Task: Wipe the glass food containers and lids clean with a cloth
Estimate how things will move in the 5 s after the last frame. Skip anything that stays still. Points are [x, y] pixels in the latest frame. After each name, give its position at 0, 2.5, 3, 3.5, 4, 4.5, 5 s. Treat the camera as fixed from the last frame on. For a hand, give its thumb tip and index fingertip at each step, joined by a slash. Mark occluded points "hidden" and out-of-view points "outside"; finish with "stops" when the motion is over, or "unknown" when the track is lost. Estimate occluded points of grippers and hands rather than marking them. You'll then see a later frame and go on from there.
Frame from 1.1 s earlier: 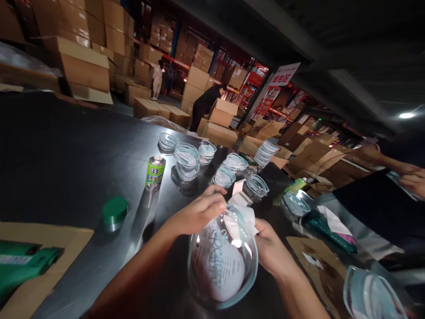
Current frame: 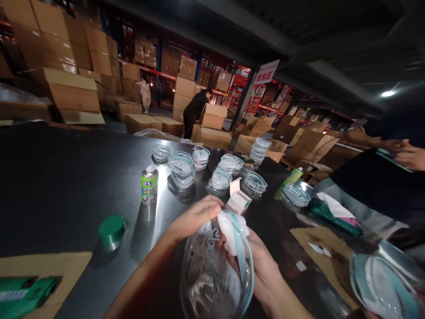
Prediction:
oval glass food container with lid: [216, 268] [224, 267] [225, 265] [224, 267] [220, 265] [225, 274] [225, 268]
white wiping cloth: [232, 232] [240, 239] [239, 238] [241, 227] [244, 217] [236, 236] [235, 235]
left hand: [222, 205]/[220, 221] [230, 217]/[227, 226] [230, 215]/[227, 226] [229, 213]/[226, 225] [215, 197]/[218, 218] [225, 210]/[223, 224] [224, 208]/[227, 221]
right hand: [229, 240]/[226, 227] [239, 249]/[241, 246] [238, 245]/[237, 237] unknown

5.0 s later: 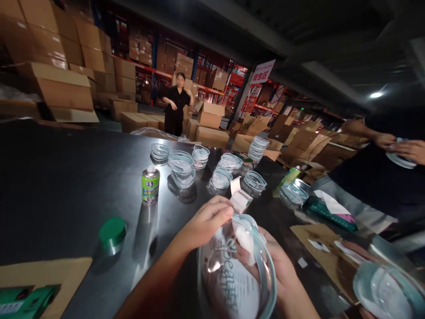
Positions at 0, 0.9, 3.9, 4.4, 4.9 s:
oval glass food container with lid: [236, 270] [251, 251] hidden [257, 237] [250, 226]
white wiping cloth: [246, 236] [316, 235] hidden [303, 218] [319, 229]
left hand: [232, 208]/[235, 222] [226, 201]/[229, 209] unknown
right hand: [245, 242]/[241, 234] [301, 240]/[300, 229] unknown

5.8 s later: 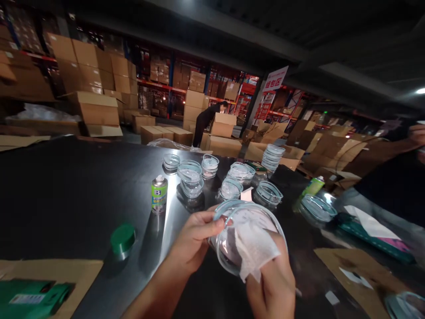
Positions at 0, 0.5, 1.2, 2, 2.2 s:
oval glass food container with lid: [246, 235] [239, 229] [245, 228] [242, 231] [239, 224]
white wiping cloth: [254, 243] [248, 239] [241, 230] [242, 232] hidden
left hand: [229, 220]/[235, 222] [231, 222]/[237, 220] [233, 222]/[237, 214] stops
right hand: [253, 263]/[238, 243] [247, 256]/[236, 249] [244, 246]/[231, 247] [244, 245]/[229, 238] unknown

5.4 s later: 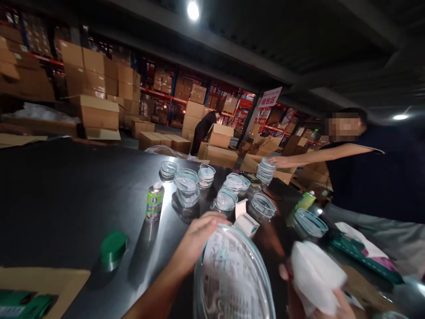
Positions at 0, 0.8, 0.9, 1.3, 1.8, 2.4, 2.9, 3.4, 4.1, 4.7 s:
oval glass food container with lid: [232, 276] [232, 302] [232, 301] [227, 301] [227, 302] [221, 315] [212, 311] [218, 316] [224, 304] [223, 303]
white wiping cloth: [316, 275] [262, 247] [262, 243] [264, 244] [253, 238] [253, 272] [245, 279] [251, 279] [262, 278] hidden
left hand: [218, 219]/[230, 226] [233, 237]/[235, 234] [233, 237]/[235, 234] [226, 227]/[236, 235] [229, 233]/[231, 244] [242, 270]/[235, 249] [235, 256]/[239, 249] [240, 266]/[241, 270] [234, 236]/[242, 248] [235, 237]/[246, 250]
right hand: [283, 259]/[276, 267] [252, 250]/[249, 238] [252, 249]/[249, 237] [245, 248]/[252, 231] [244, 240]/[244, 241] [254, 282]/[250, 285] [238, 283]/[240, 280] unknown

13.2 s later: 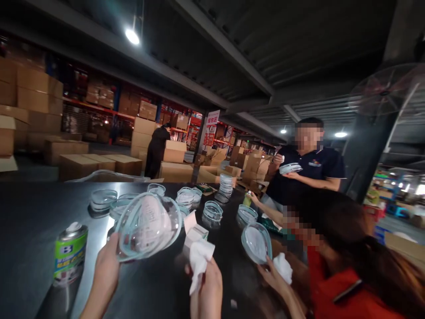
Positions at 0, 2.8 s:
right hand: [201, 255]/[195, 256] [245, 292]/[238, 299]

